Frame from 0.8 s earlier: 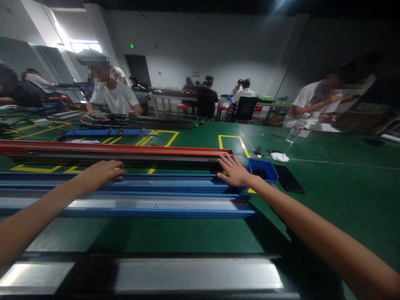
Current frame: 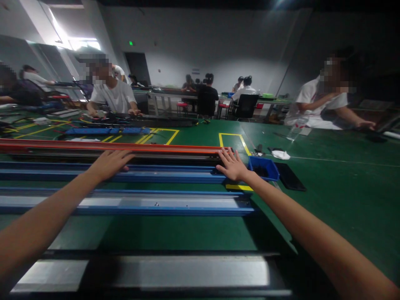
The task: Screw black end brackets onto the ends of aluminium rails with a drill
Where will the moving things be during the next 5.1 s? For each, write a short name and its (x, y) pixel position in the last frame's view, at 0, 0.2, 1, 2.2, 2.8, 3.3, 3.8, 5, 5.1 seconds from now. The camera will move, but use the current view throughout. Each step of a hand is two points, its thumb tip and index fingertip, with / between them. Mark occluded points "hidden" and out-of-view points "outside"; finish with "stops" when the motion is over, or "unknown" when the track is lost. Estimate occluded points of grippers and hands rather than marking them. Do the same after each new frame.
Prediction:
black-edged aluminium rail: (138, 273) (138, 273) (138, 273) (138, 273) (138, 273) (138, 273) (136, 265) (92, 210) (89, 211)
blue aluminium rail: (116, 173) (120, 171) (130, 168) (129, 162) stops
blue aluminium rail with holes: (125, 203) (125, 203) (125, 203) (126, 187) (132, 177) (134, 176) (130, 176) stops
left hand: (127, 163)/(134, 155) (128, 162)/(134, 154) (137, 162)/(135, 152) (135, 177)/(143, 168) (139, 168)/(145, 159) (143, 163)/(143, 156) outside/(224, 240) (155, 215)/(157, 194) (155, 212)/(156, 193)
right hand: (217, 166)/(218, 151) (216, 164)/(218, 151) (224, 164)/(227, 154) (216, 183)/(216, 166) (214, 173)/(216, 160) (214, 170)/(216, 158) (247, 155)/(249, 149) (252, 167)/(255, 163) (252, 168)/(255, 164)

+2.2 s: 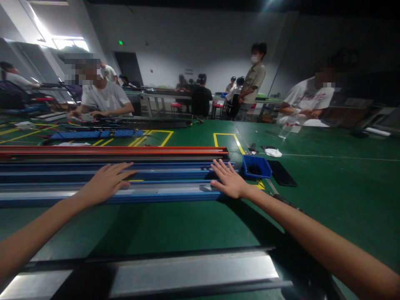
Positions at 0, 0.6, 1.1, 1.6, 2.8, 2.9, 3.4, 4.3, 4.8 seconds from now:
black-edged aluminium rail: (138, 277) (138, 277) (138, 277) (133, 271) (83, 217) (80, 218) (94, 215) stops
blue aluminium rail with holes: (119, 192) (125, 181) (128, 179) (124, 180) stops
black end bracket: hidden hidden hidden hidden hidden hidden hidden (219, 194) (224, 178)
left hand: (129, 181)/(136, 171) (133, 171)/(139, 162) (136, 166)/(136, 158) outside/(220, 239) (151, 218)/(152, 197) (150, 215)/(151, 195) (196, 210)/(196, 189) (198, 210)/(199, 193) (197, 213)/(197, 193)
right hand: (211, 183)/(210, 166) (209, 173)/(211, 160) (209, 170)/(210, 158) (240, 154)/(242, 149) (246, 166)/(248, 161) (246, 167)/(249, 162) (252, 160)/(254, 155) (227, 208)/(212, 190) (224, 193)/(220, 178)

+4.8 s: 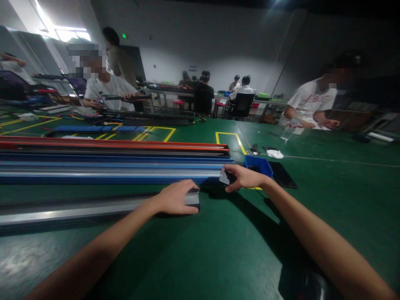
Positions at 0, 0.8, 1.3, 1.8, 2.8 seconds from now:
black-edged aluminium rail: (97, 210) (98, 217) (108, 215) stops
black end bracket: (226, 178) (222, 217) stops
left hand: (198, 211)/(198, 191) (199, 220)/(200, 199) stops
right hand: (225, 192)/(222, 177) (224, 189)/(228, 189) (248, 168)/(249, 164) (252, 168)/(254, 163) (255, 170)/(259, 166)

